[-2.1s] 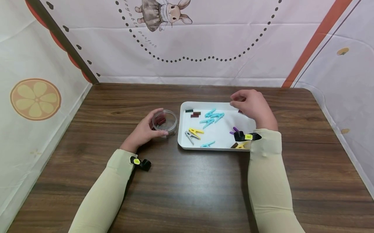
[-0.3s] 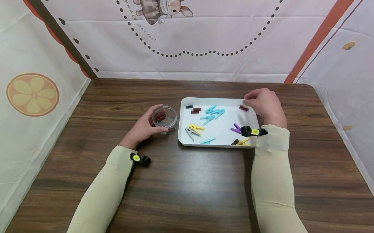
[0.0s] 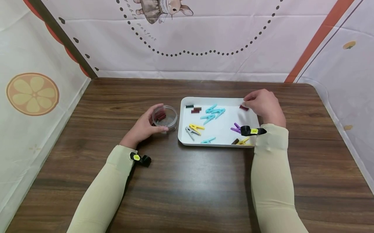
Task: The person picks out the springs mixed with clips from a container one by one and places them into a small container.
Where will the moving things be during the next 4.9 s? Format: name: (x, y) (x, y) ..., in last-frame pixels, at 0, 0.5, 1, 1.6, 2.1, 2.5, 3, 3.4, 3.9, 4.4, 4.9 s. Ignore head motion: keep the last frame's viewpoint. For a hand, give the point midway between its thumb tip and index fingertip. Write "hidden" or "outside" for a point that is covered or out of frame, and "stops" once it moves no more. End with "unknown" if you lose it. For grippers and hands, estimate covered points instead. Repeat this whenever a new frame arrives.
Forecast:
red spring: (244, 107) (242, 107) (241, 106) (241, 107) (243, 112) (244, 116) (244, 112) (243, 107) (241, 99) (239, 92) (234, 90)
right hand: (243, 103) (241, 106) (240, 107) (240, 108) (240, 111) (239, 114) (239, 109) (240, 102) (238, 97) (237, 93) (232, 90)

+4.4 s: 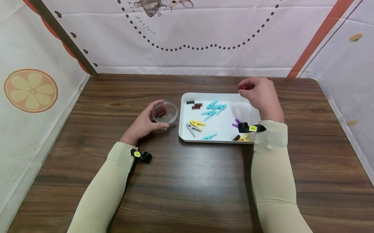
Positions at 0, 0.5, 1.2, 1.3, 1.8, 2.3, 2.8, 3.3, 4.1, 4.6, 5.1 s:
red spring: (241, 87) (236, 85) (229, 85) (227, 85) (221, 87) (216, 89) (210, 89) (207, 91) (200, 93) (196, 94) (192, 97)
right hand: (238, 88) (233, 86) (227, 86) (225, 86) (219, 89) (213, 90) (207, 91) (203, 92) (195, 94) (191, 95) (186, 99)

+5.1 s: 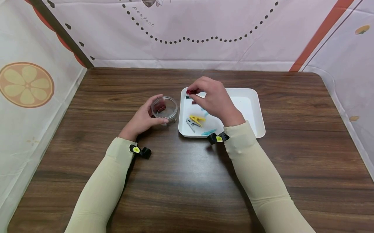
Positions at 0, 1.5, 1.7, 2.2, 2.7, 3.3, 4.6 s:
red spring: (192, 92) (182, 99) (181, 100) (179, 101) (177, 102) (177, 104) (173, 107)
right hand: (186, 94) (176, 101) (175, 102) (173, 103) (172, 104) (170, 105) (169, 109)

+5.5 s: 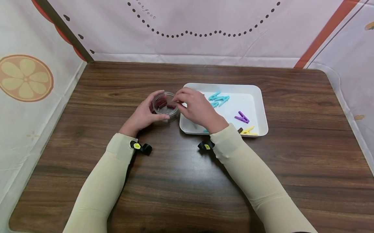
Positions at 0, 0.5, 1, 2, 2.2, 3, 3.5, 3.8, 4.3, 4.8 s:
right hand: (172, 104) (172, 103) (174, 100) (187, 95) (188, 94) (199, 100) (206, 101) (210, 102) (216, 103) (222, 110)

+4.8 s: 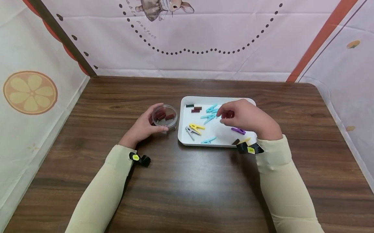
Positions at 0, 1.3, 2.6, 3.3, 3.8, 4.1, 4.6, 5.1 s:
brown spring: (236, 142) (236, 142) (236, 142) (230, 139) (226, 134) (223, 129) (219, 125) (215, 122)
right hand: (219, 120) (225, 131) (233, 143) (228, 142) (224, 136) (219, 132) (215, 128) (210, 125)

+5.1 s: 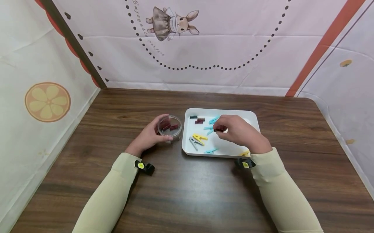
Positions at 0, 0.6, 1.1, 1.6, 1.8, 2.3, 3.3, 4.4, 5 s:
brown spring: (218, 130) (212, 127) (203, 126) (197, 124) (195, 124) (190, 123) (182, 122) (177, 126) (177, 126)
right hand: (214, 133) (207, 130) (198, 128) (192, 127) (190, 127) (184, 126) (176, 126) (172, 128) (172, 129)

